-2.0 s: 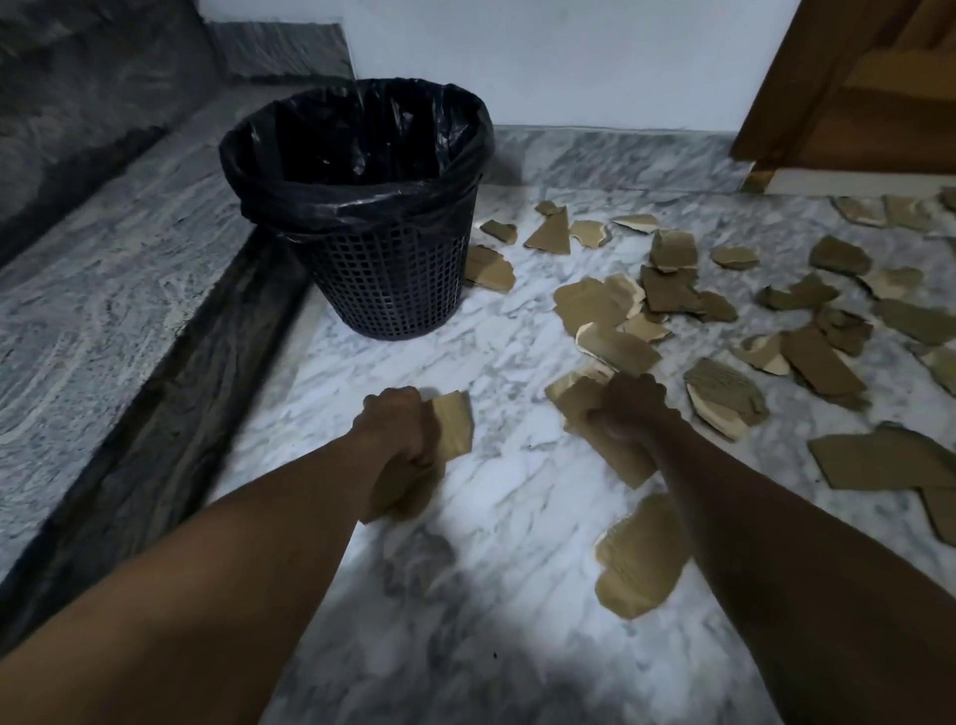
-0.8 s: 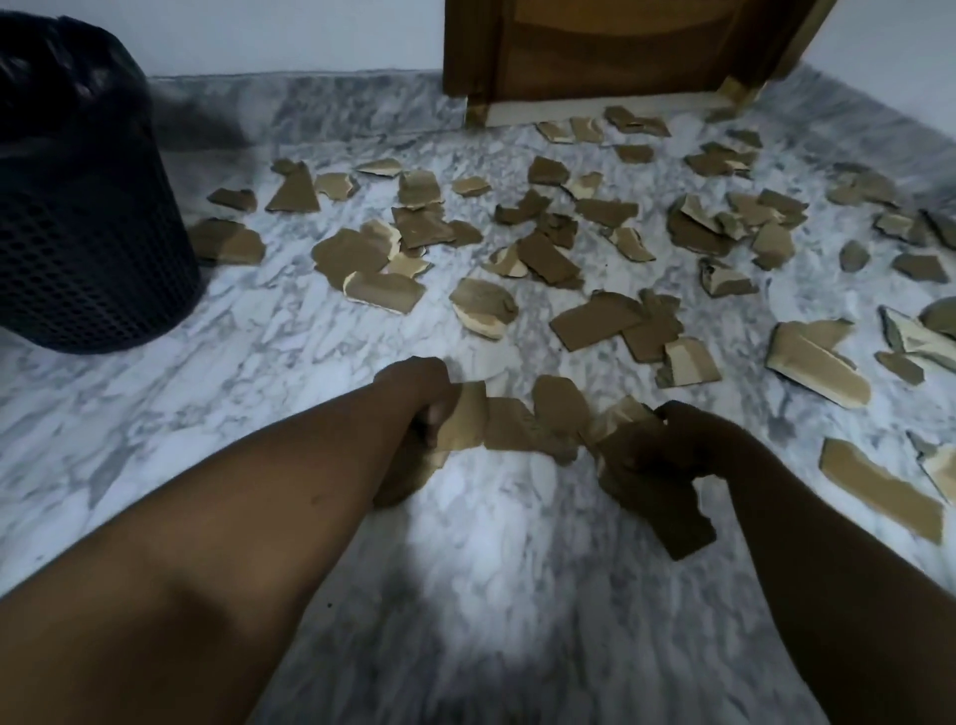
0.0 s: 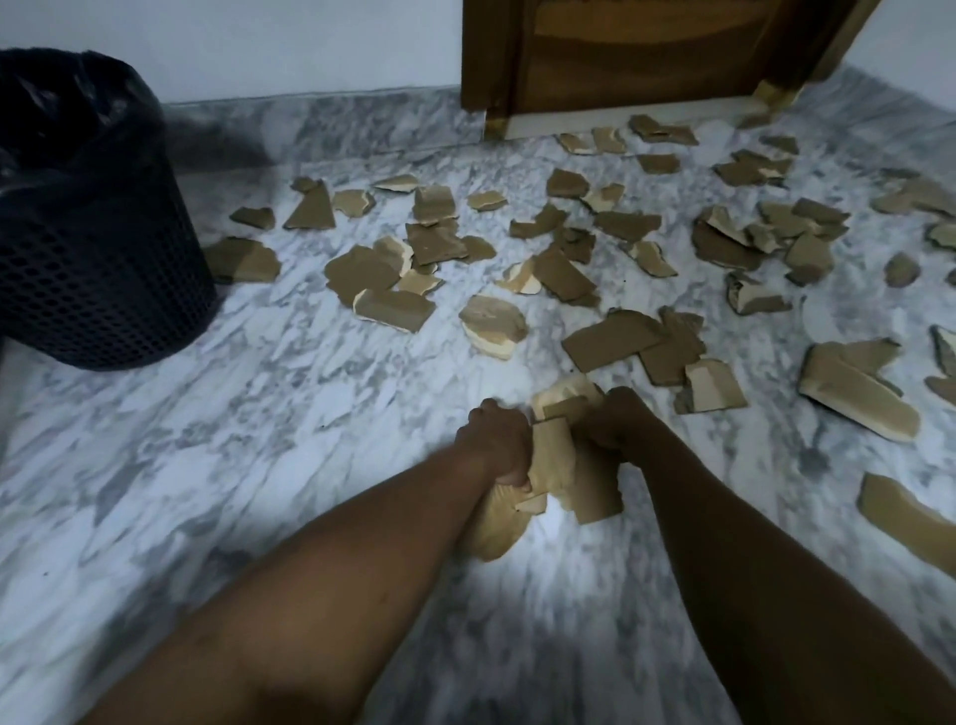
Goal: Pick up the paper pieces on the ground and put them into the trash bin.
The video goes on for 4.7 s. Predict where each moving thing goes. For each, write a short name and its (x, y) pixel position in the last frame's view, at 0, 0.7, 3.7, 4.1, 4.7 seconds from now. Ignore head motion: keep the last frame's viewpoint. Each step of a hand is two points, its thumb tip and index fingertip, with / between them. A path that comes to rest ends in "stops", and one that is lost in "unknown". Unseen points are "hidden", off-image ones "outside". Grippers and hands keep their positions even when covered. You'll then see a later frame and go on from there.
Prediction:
bunch of torn brown cardboard pieces: (520, 490) (514, 490) (578, 444) (402, 339) (402, 351)
bunch of torn brown cardboard pieces: (583, 445) (672, 436) hidden (494, 334) (470, 338)
left hand: (535, 489)/(501, 447) (533, 473)/(505, 419) (585, 430)/(576, 401) (401, 330)/(402, 303) (391, 353)/(389, 323)
right hand: (572, 421)/(592, 414) (648, 409)/(675, 393) unknown

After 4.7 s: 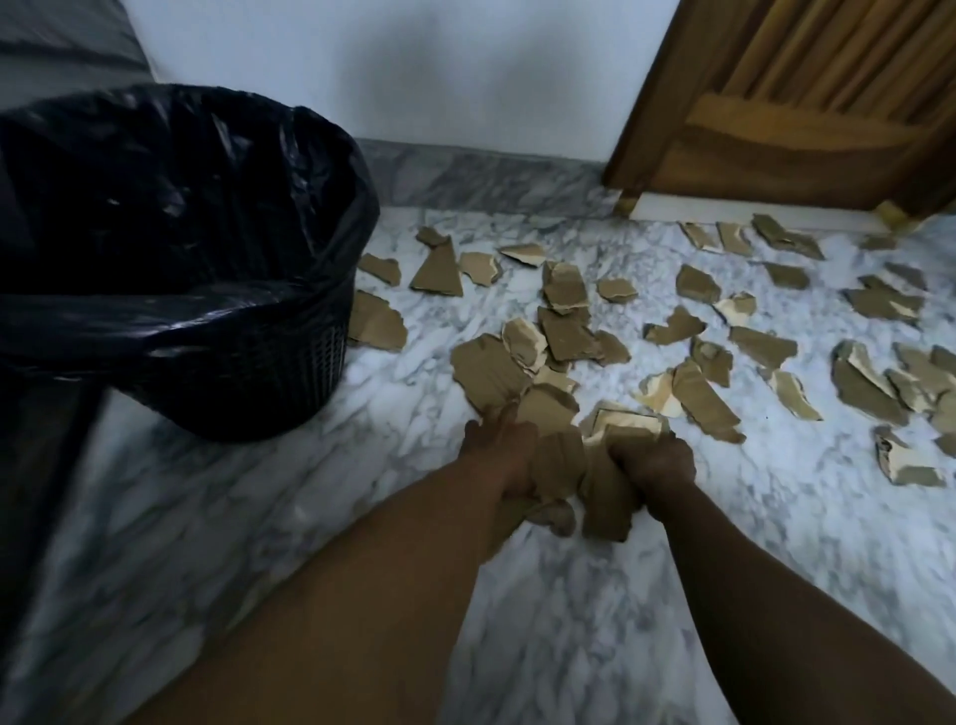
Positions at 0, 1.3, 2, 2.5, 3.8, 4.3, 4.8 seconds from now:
black mesh trash bin with liner: (194, 262) (194, 262) (194, 262) (194, 262) (194, 262) (194, 262) (230, 291)
bunch of torn brown cardboard pieces: (541, 471) (474, 441) (465, 444) (481, 413) (138, 100) (104, 252) (104, 252)
bunch of torn brown cardboard pieces: (612, 466) (572, 413) (557, 424) (571, 399) (220, 49) (166, 236) (166, 236)
left hand: (532, 474)/(525, 431) (479, 457)/(485, 404) (467, 455)/(463, 385) (482, 433)/(469, 399) (156, 61)/(100, 67) (88, 15)/(66, 85) (32, 194)/outside
right hand: (601, 435)/(635, 445) (562, 381)/(567, 371) (522, 401)/(552, 379) (548, 384)/(556, 371) (258, 67)/outside (211, 27)/(222, 11) (311, 215)/(361, 203)

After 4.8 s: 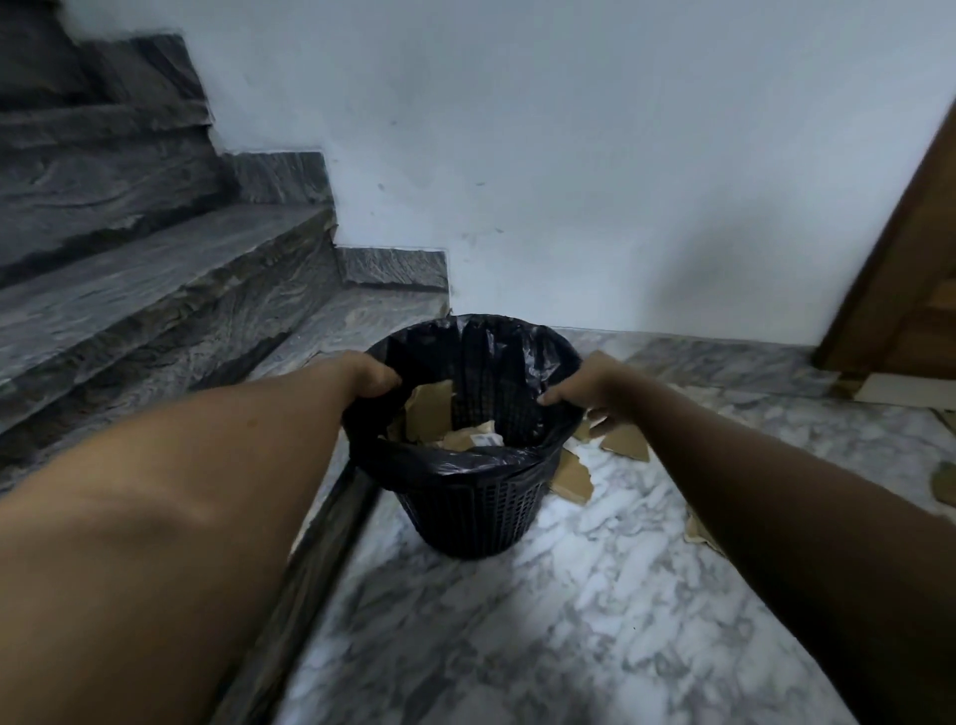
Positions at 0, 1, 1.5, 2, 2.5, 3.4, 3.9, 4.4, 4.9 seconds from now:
black mesh trash bin with liner: (468, 437) outside outside (950, 373) stops
bunch of torn brown cardboard scraps: (780, 526) (780, 526) (780, 526) (780, 526) (758, 547) (772, 513) (692, 567) (689, 567) (566, 497)
bunch of small torn cardboard scraps: hidden (921, 628) (921, 628) (921, 628) (909, 639) (848, 502) (776, 573) (748, 571) (674, 489)
left hand: (399, 381)/(370, 395) (909, 389)/(873, 344) outside/(932, 351) (820, 521)/(798, 471) (819, 592)/(798, 550) (785, 509)/(782, 520) (710, 561)/(682, 548) (706, 560)/(697, 529) (584, 484)/(553, 457)
right hand: (542, 402)/(574, 391) outside outside (866, 515)/(887, 524) (842, 607)/(860, 584) (836, 514)/(870, 508) (793, 553)/(800, 570) (731, 574)/(758, 571) (663, 490)/(682, 498)

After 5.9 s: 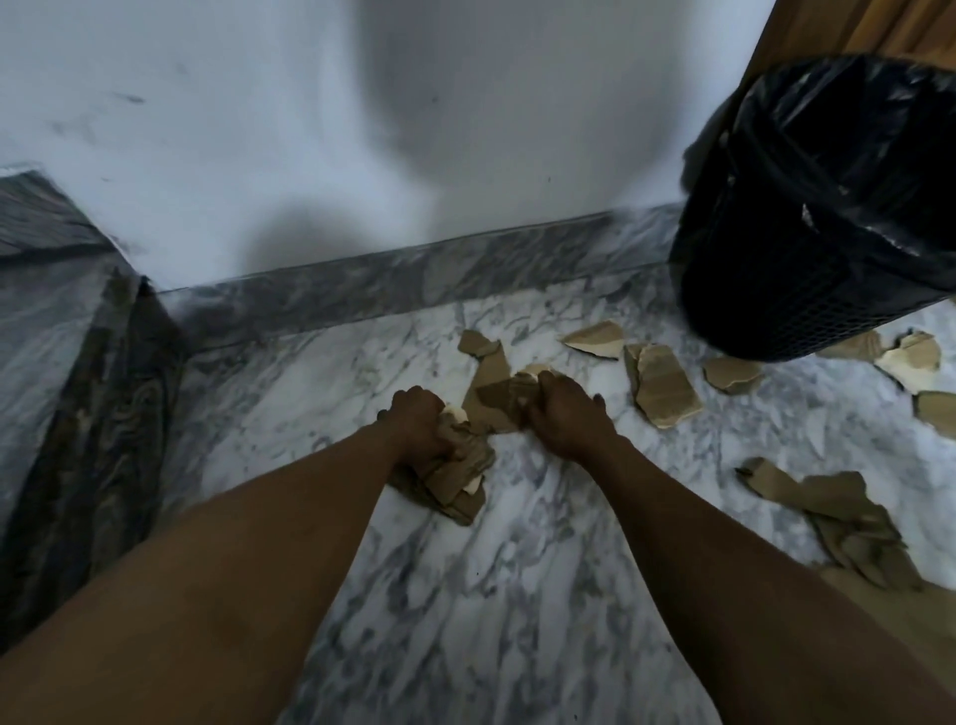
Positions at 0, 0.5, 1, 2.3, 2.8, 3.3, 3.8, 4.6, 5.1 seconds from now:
bunch of torn brown cardboard scraps: (451, 466) (436, 477) (467, 453) (436, 494) (457, 494) (507, 394) (506, 387) (508, 400) (594, 361)
bunch of small torn cardboard scraps: (517, 393) (528, 447) (570, 460) (583, 458) (589, 453) (634, 393) (629, 394) (669, 384) (663, 383)
large brown cardboard piece: (445, 496) (438, 508) (461, 502) (455, 544) (464, 552) (507, 434) (496, 425) (485, 437) (541, 421)
left hand: (466, 455)/(436, 437) (449, 458)/(401, 416) (477, 440)/(451, 397) (433, 492)/(403, 471) (460, 493)/(438, 480) (522, 374)/(491, 349) (516, 370)/(491, 351) (526, 388)/(507, 355) (606, 358)/(581, 340)
right hand: (524, 400)/(538, 390) (536, 468)/(557, 447) (569, 478)/(583, 469) (597, 458)/(602, 470) (604, 453)/(608, 457) (621, 395)/(656, 391) (644, 402)/(689, 367) (678, 380)/(706, 368) (686, 391)/(706, 372)

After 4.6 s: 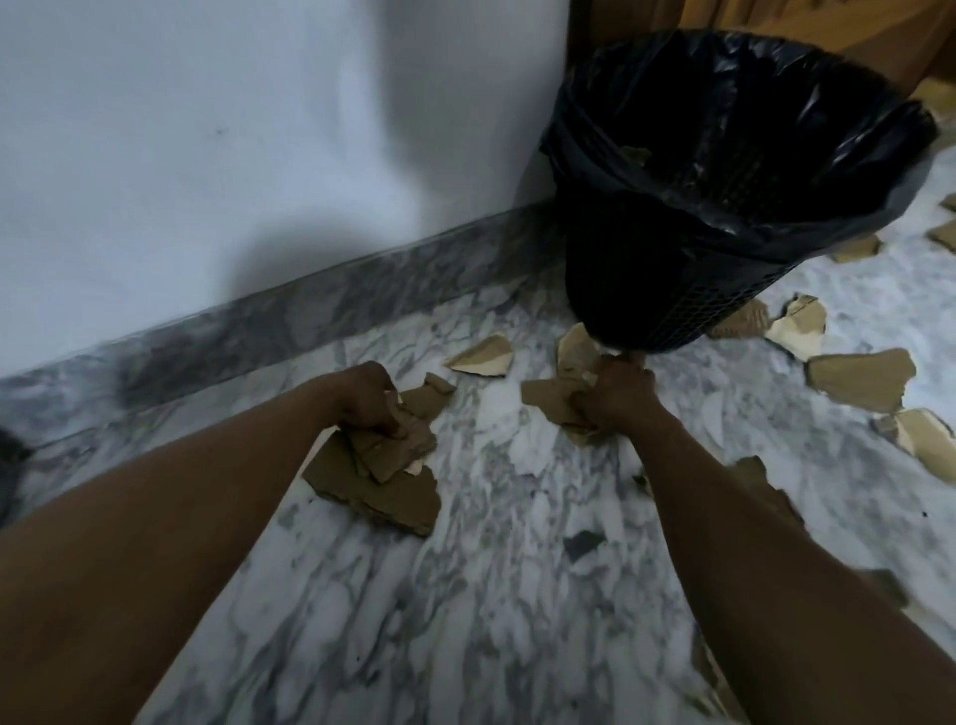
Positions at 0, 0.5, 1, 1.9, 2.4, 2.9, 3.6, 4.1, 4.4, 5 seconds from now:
bunch of torn brown cardboard scraps: (396, 441) (488, 381) (474, 357) (436, 456) (779, 686) (794, 677) (694, 501) (697, 677) outside outside
bunch of small torn cardboard scraps: (568, 392) (562, 391) (613, 416) (523, 487) (910, 579) (936, 588) (824, 586) (887, 572) (866, 590) outside
large brown cardboard piece: (373, 487) (435, 458) (471, 483) hidden hidden hidden hidden hidden hidden hidden
left hand: (406, 427)/(389, 392) (492, 378)/(468, 361) (483, 359)/(474, 352) (458, 444)/(430, 441) (795, 655)/(723, 578) (793, 647)/(766, 567) (675, 464)/(666, 469) (701, 643)/(686, 627) (730, 693)/(709, 595) (822, 432)/(807, 431)
right hand: (565, 390)/(599, 370) (576, 399)/(597, 375) (608, 423)/(623, 418) (527, 487)/(534, 495) (934, 563)/(923, 581) (931, 566)/(922, 588) (803, 593)/(840, 588) (889, 548)/(890, 551) (855, 561)/(874, 574) outside

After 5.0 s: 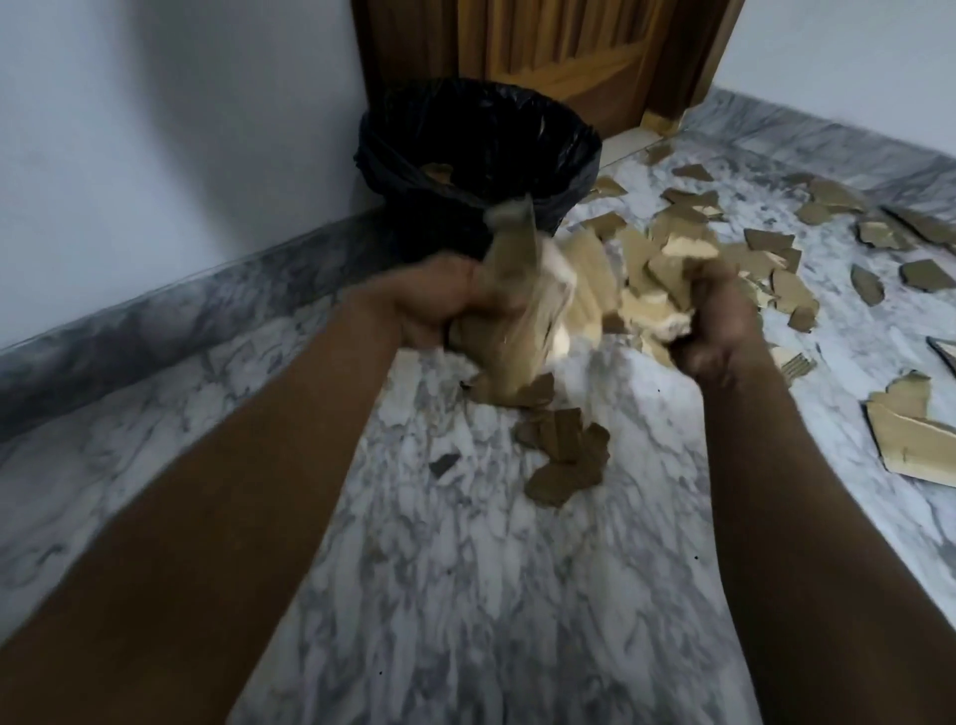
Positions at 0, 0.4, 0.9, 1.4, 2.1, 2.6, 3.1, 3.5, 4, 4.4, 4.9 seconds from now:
black mesh trash bin with liner: (475, 172) (475, 172) (475, 172) (475, 172) (475, 172) (475, 172) (475, 172) (475, 172) (486, 193) (513, 180) (705, 122)
bunch of torn brown cardboard scraps: (526, 306) (429, 40) (448, 149) (448, 149) (448, 149) (448, 149) (448, 149) hidden hidden hidden hidden
bunch of small torn cardboard scraps: (657, 277) (547, 105) hidden hidden hidden hidden hidden hidden hidden hidden hidden
long ragged cardboard scrap: (511, 392) (511, 392) (511, 392) (514, 387) (506, 363) (526, 411) (540, 401) (539, 109) hidden hidden hidden
small stack of cardboard scraps: (565, 454) (565, 454) (565, 454) (550, 446) (561, 453) (554, 466) (553, 462) (595, 137) hidden hidden hidden
left hand: (527, 312)/(525, 315) (454, 66)/(425, 87) (460, 84)/(452, 98) (523, 417)/(521, 378) (484, 360)/(480, 370) (506, 414)/(500, 407) (520, 424)/(512, 418) (521, 143)/(519, 166) (444, 148)/(413, 148) (459, 155)/(447, 168) (626, 172)/(617, 152)
right hand: (664, 268)/(646, 268) (583, 53)/(561, 60) (613, 150)/(598, 157) (556, 440)/(577, 426) (569, 446)/(588, 448) (544, 440)/(572, 445) (565, 436)/(578, 446) (639, 125)/(632, 130) (566, 140)/(588, 157) (577, 158)/(573, 159) (710, 203)/(744, 201)

